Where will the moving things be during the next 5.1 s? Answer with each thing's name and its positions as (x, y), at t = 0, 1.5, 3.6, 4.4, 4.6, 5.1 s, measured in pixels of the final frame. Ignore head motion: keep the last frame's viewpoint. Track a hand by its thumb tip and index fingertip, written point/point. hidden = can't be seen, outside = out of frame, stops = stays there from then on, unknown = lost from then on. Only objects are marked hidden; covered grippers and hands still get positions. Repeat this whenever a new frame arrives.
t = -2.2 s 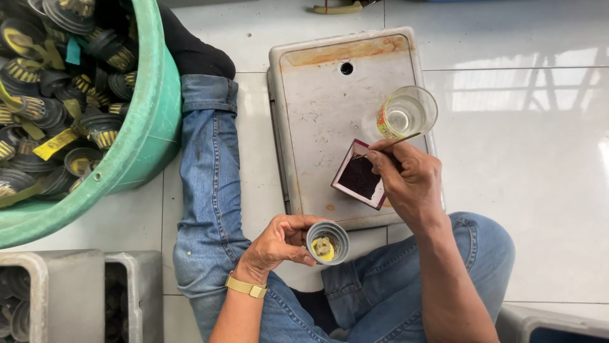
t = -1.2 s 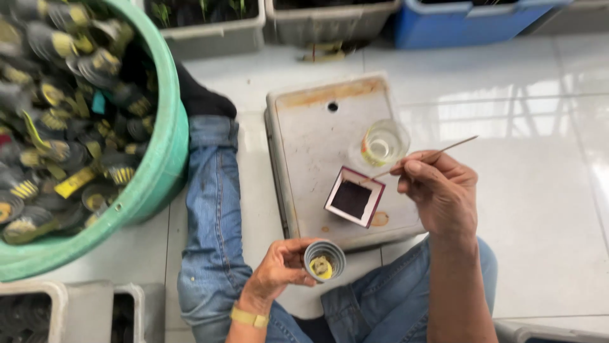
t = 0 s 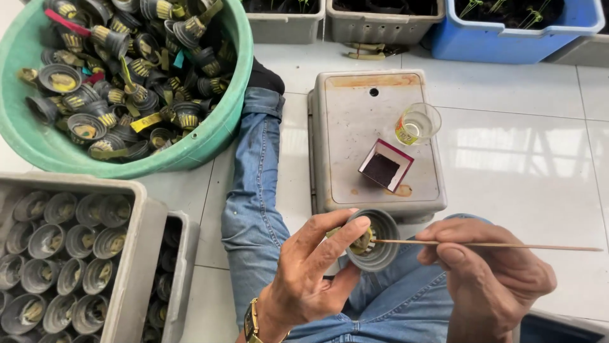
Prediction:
thin wooden skewer: (487, 245) (452, 264) (407, 193) (407, 202) (405, 203) (402, 208)
gray net pot with yellow wick: (369, 240) (366, 232) (107, 238) (143, 232) stops
left hand: (359, 259)/(359, 218) (351, 252)/(358, 224) (122, 247)/(85, 218) (145, 245)/(133, 211) (153, 240)/(139, 210) (140, 245)/(129, 208)
right hand: (452, 240)/(448, 232) (397, 237)/(416, 233) (404, 179)/(411, 182) (393, 211)/(399, 213) (392, 212)/(398, 214) (389, 217)/(396, 219)

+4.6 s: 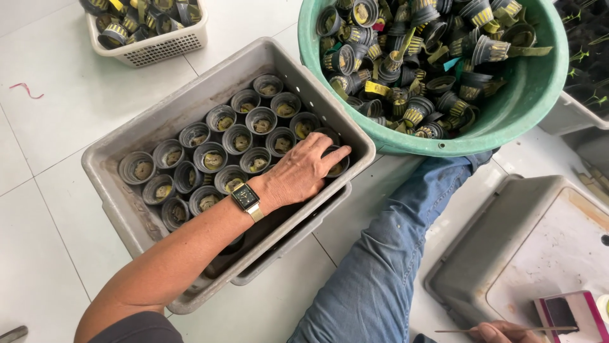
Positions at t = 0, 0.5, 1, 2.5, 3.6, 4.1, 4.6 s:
thin wooden skewer: (506, 330) (505, 334) (503, 333) (485, 331) outside outside outside
gray net pot with yellow wick: (333, 162) (333, 163) (332, 162) (324, 162) (304, 146) stops
gray net pot with yellow wick: hidden hidden hidden hidden (496, 99) outside outside
left hand: (330, 173)/(347, 144) (317, 168)/(343, 137) (314, 173)/(340, 137) (321, 179)/(337, 147) (500, 125)/(512, 71) outside outside
right hand: (484, 324)/(486, 330) (484, 327)/(487, 334) (481, 326)/(483, 333) (470, 324)/(469, 330) outside outside outside

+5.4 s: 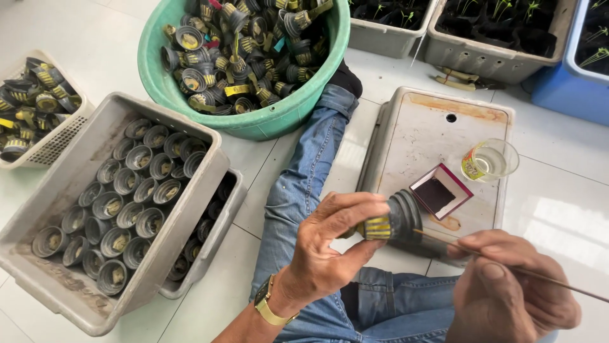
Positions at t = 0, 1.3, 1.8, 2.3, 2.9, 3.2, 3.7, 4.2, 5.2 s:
thin wooden skewer: (512, 267) (478, 275) (474, 264) (477, 238) (473, 230) (472, 229) (489, 237) (462, 207) (519, 264)
gray net pot with yellow wick: (393, 219) (386, 226) (388, 232) (380, 220) (390, 225) (396, 228) (369, 191) (385, 206) (397, 246)
left hand: (384, 245)/(387, 210) (379, 258)/(374, 205) (381, 262)/(377, 212) (374, 250)/(368, 201) (382, 255)/(374, 205) (387, 255)/(378, 210) (344, 198)/(360, 197) (368, 208)/(374, 187) (381, 262)/(396, 213)
right hand: (485, 257)/(484, 249) (438, 259)/(435, 249) (433, 252)/(428, 242) (444, 240)/(437, 228) (447, 232)/(436, 222) (435, 232)/(430, 220) (475, 239)/(468, 232) (446, 216)/(433, 211) (469, 249)/(461, 241)

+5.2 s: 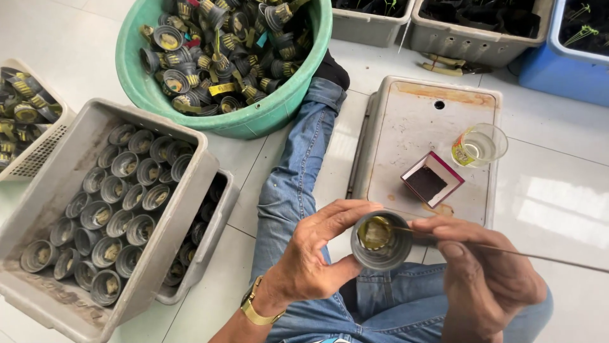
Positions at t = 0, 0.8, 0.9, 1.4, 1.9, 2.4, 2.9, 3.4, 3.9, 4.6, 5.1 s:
thin wooden skewer: (500, 250) (444, 276) (441, 275) (427, 281) (435, 271) (455, 254) (482, 261) (477, 238) outside (548, 130) (546, 133)
gray net pot with yellow wick: (381, 240) (366, 223) (366, 223) (364, 224) (367, 225) (373, 229) (374, 224) (401, 262) (375, 202) (373, 199) (379, 196)
left hand: (367, 257)/(378, 207) (353, 229)/(354, 193) (355, 229)/(357, 194) (355, 226)/(360, 197) (360, 230)/(364, 198) (363, 234)/(374, 201) (368, 235)/(367, 193) (389, 273)/(400, 231) (368, 221)/(380, 184) (364, 210)/(376, 194) (362, 195)/(379, 190)
right hand: (452, 238)/(443, 230) (398, 247)/(403, 239) (394, 244)/(399, 236) (375, 236)/(385, 228) (377, 232)/(387, 226) (390, 228)/(399, 219) (416, 234)/(424, 221) (434, 223)/(437, 212) (591, 177)/(589, 173) (528, 133)/(530, 128) (529, 135)/(528, 131)

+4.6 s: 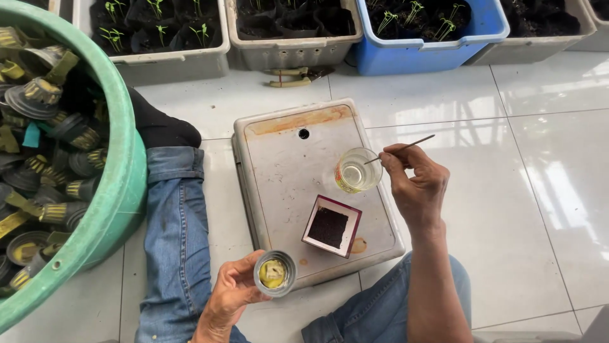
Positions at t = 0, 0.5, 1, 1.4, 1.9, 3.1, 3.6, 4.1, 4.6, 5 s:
thin wooden skewer: (400, 149) (399, 152) (430, 153) (396, 170) (376, 206) (361, 212) (365, 211) (411, 212) (443, 251) (463, 278)
gray net pot with yellow wick: (274, 273) (278, 269) (279, 265) (281, 268) (283, 265) (290, 263) (290, 265) (275, 286) outside outside
left hand: (268, 296)/(274, 262) (259, 283)/(276, 256) (262, 283)/(275, 255) (262, 284)/(274, 254) (275, 293)/(281, 263) (282, 293)/(289, 254) (282, 295)/(289, 255) (279, 322)/(282, 272) outside/(294, 308) outside/(310, 334)
right hand: (385, 154)/(385, 150) (386, 156)/(384, 153) (403, 155)/(403, 152) (389, 164)/(392, 160) (367, 212)/(363, 208) (353, 222)/(350, 220) (357, 222)/(354, 221) (415, 213)/(408, 212) (455, 249)/(442, 247) (469, 281)/(460, 283)

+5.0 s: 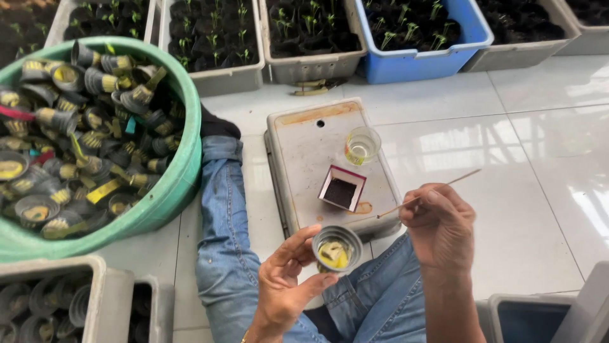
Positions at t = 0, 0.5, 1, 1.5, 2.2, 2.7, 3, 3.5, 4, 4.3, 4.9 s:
thin wooden skewer: (428, 192) (424, 261) (419, 254) (415, 253) (413, 272) (426, 263) (410, 235) (409, 254) (345, 223) (324, 213) (331, 217)
gray net pot with yellow wick: (336, 250) (326, 274) (330, 274) (332, 272) (330, 271) (325, 265) (319, 265) (313, 263) outside outside (77, 337)
left hand: (333, 281)/(315, 227) (319, 297)/(302, 258) (323, 297)/(306, 258) (326, 295)/(309, 257) (321, 293)/(326, 260) (314, 289)/(321, 255) (312, 288)/(308, 250) (301, 286)/(297, 249) outside outside outside/(56, 319)
right hand: (432, 193)/(427, 197) (394, 262)/(393, 254) (393, 256)/(390, 249) (385, 256)/(384, 250) (366, 264)/(377, 252) (387, 254)/(391, 253) (405, 234)/(396, 239) (377, 249)/(378, 249) (345, 186)/(347, 191) (304, 230)/(309, 232) (313, 229)/(320, 230)

